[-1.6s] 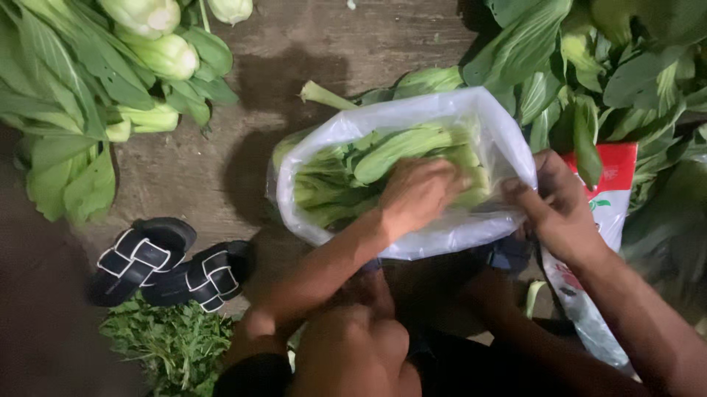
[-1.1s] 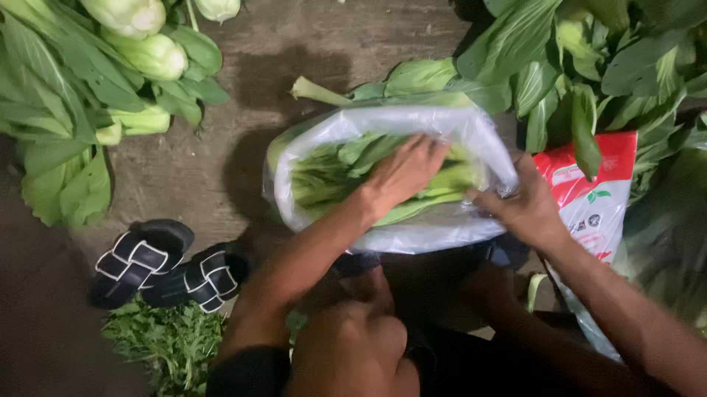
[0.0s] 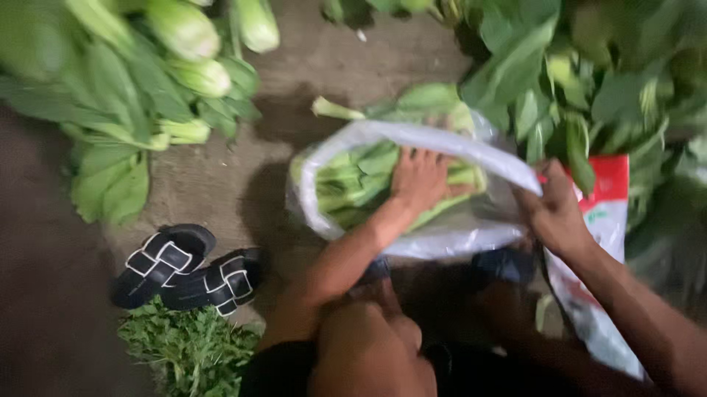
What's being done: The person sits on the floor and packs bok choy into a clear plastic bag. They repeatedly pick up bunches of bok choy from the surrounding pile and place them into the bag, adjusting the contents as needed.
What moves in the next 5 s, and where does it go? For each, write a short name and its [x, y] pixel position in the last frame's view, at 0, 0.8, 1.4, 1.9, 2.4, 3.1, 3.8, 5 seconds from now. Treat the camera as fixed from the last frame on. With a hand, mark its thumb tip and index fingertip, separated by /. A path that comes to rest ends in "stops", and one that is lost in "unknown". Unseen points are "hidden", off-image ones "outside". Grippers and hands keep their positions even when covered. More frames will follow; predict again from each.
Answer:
clear plastic bag: [414, 182] [384, 158] [326, 173] [326, 173] [326, 173] [326, 173] [326, 173] [312, 189]
bunch of bok choy: [414, 176] [340, 171] [340, 171] [340, 171] [340, 171] [340, 171] hidden hidden
bunch of bok choy: hidden hidden [252, 171] [240, 170] [247, 225] [253, 198] [256, 246] [421, 97]
left hand: [470, 192]/[460, 133] [320, 190]/[290, 168] [301, 172]/[230, 130] [292, 183]/[246, 140] [257, 209]/[230, 188] [278, 209]/[249, 189] [262, 244]/[238, 218] [311, 201]/[246, 146]
right hand: [520, 185]/[529, 175] [229, 46]/outside outside [233, 99]/[204, 1] [140, 37]/outside [255, 182]/[236, 127] [242, 66]/[221, 13] [449, 155]/[466, 14]

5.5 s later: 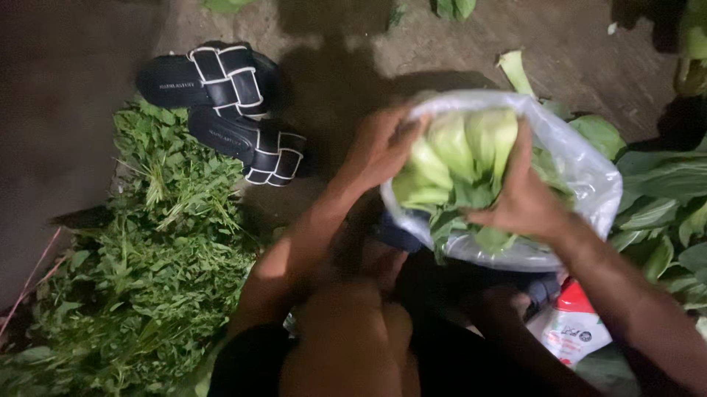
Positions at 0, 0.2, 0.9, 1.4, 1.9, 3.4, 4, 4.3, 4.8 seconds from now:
clear plastic bag: [503, 182] [499, 173] [488, 150] [481, 142] [473, 133] [469, 136] [449, 144] [453, 144] [463, 111]
bunch of bok choy: [464, 171] [456, 162] [467, 168] [454, 160] [459, 176] [433, 164] [429, 176] [439, 186] [437, 156]
left hand: [423, 120]/[429, 114] [446, 97]/[443, 93] [462, 95]/[471, 76] [452, 70]/[455, 81] [476, 83]/[479, 55] [431, 77]/[411, 71] [439, 88]/[437, 85] [452, 78]/[450, 80] [412, 104]/[387, 57]
right hand: [470, 215]/[529, 125] [475, 209]/[513, 96] [467, 127]/[468, 107] [452, 131]/[447, 88] [460, 117]/[460, 111] [417, 120]/[406, 103] [416, 124]/[425, 109] [426, 125]/[436, 128] [408, 120]/[411, 86]

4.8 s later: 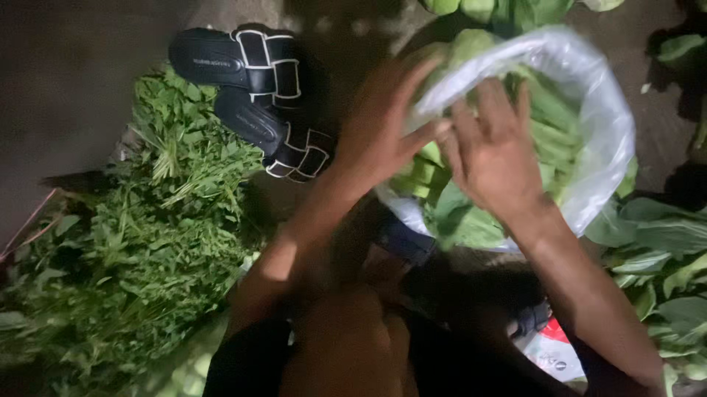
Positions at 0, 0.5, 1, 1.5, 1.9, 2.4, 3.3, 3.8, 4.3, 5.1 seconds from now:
clear plastic bag: [508, 141] [495, 152] [492, 152] [497, 148] [498, 160] [487, 167] [494, 169] stops
bunch of bok choy: [464, 176] [483, 155] [459, 176] [451, 177] [447, 190] [463, 169] stops
bunch of bok choy: hidden hidden hidden hidden hidden hidden hidden [415, 99] [305, 126] [346, 146]
left hand: [454, 124]/[438, 74] [386, 174]/[383, 150] [417, 95]/[430, 65] [463, 90]/[456, 55] [482, 97]/[482, 86] [430, 200]/[469, 187] [428, 185]/[482, 158] [443, 134]/[417, 58] [380, 127]/[315, 63] [347, 140]/[338, 97]
right hand: [444, 137]/[454, 106] [405, 192]/[402, 146] [452, 133]/[446, 121] [466, 110]/[484, 85] [457, 128]/[456, 125] [542, 210]/[584, 187] [647, 30]/outside outside [681, 21]/outside outside

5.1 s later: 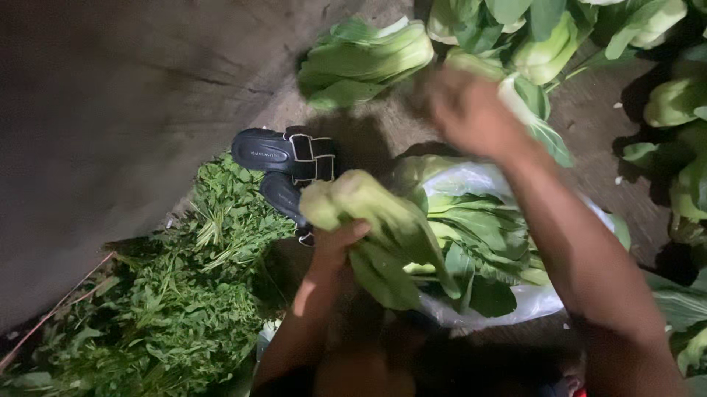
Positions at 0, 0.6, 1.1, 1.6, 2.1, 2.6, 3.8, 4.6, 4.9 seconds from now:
clear plastic bag: [497, 243] [497, 243] [497, 243] [497, 243] [497, 243] [497, 243] [503, 273] [520, 280] [522, 277]
bunch of bok choy: [370, 226] [386, 204] [326, 228] [304, 208] [415, 226] [494, 260] [535, 299] [504, 291] [511, 298]
left hand: [372, 221]/[363, 187] [391, 214]/[366, 175] [331, 235]/[331, 196] [289, 211]/[301, 188] [403, 206]/[411, 182] [456, 277]/[457, 238] [481, 296]/[545, 258] [505, 267]/[504, 222] [533, 255]/[544, 229]
right hand: [428, 117]/[438, 95] [511, 162]/[516, 116] [359, 261]/[365, 184] unknown

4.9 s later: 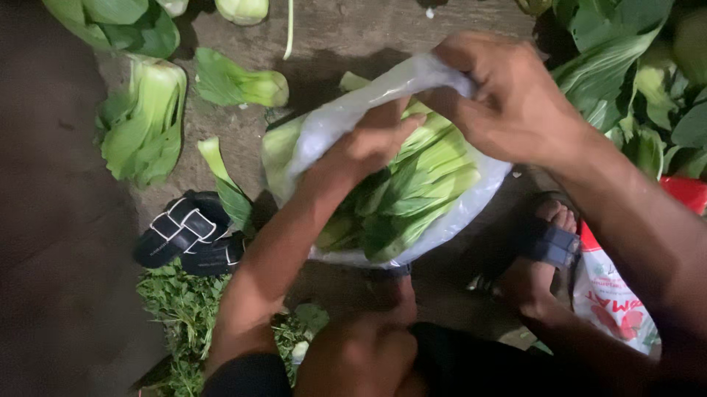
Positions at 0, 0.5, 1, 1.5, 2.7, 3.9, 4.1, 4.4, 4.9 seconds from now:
clear plastic bag: [387, 165] [391, 169] [397, 170] [399, 161] [417, 151] [403, 178] stops
bunch of bok choy: [144, 119] [144, 119] [144, 119] [144, 119] [144, 119] [143, 98] [133, 87] [163, 154] [217, 229]
left hand: [421, 123]/[416, 90] [469, 171]/[443, 127] [471, 214]/[458, 151] [438, 121]/[416, 116] [416, 162]/[416, 151] [199, 68]/[127, 37] [196, 86]/[126, 68] [221, 178]/[182, 120] [206, 242]/[201, 199]
right hand: [461, 98]/[428, 81] [472, 116]/[460, 112] [502, 187]/[489, 188] [494, 139]/[520, 96] [523, 125]/[553, 83] outside [294, 36]/outside [216, 110]/outside [216, 211]/[123, 159]

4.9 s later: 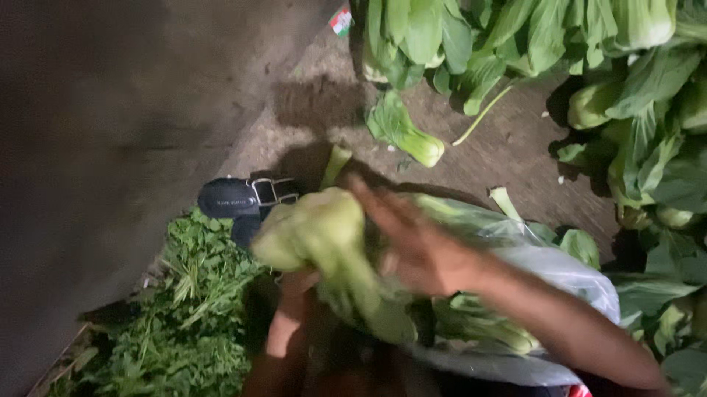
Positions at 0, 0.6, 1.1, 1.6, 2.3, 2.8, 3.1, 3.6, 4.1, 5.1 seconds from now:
clear plastic bag: [508, 298] [508, 298] [508, 298] [508, 298] [454, 266] [467, 264] [472, 259] [475, 250] [480, 242] [481, 248]
bunch of bok choy: [326, 248] [300, 235] [476, 254] [546, 291] [550, 275] [445, 277] [446, 275] [452, 257] [456, 250] [433, 269]
left hand: [315, 254]/[313, 210] [287, 241]/[286, 209] [416, 265]/[403, 207] [494, 336]/[491, 265] [412, 227]/[412, 207] [432, 217]/[430, 197] [439, 203]/[435, 187] [377, 288]/[370, 276] [399, 290]/[392, 265] [397, 291]/[383, 271]
right hand: [377, 249]/[365, 181] [427, 82]/[421, 15] [670, 306]/[666, 190] [516, 372]/[573, 288] [609, 307]/[571, 257] [455, 248]/[446, 208] [404, 267]/[416, 209] [418, 313]/[394, 296] [407, 284]/[398, 260] [509, 333]/[528, 284]

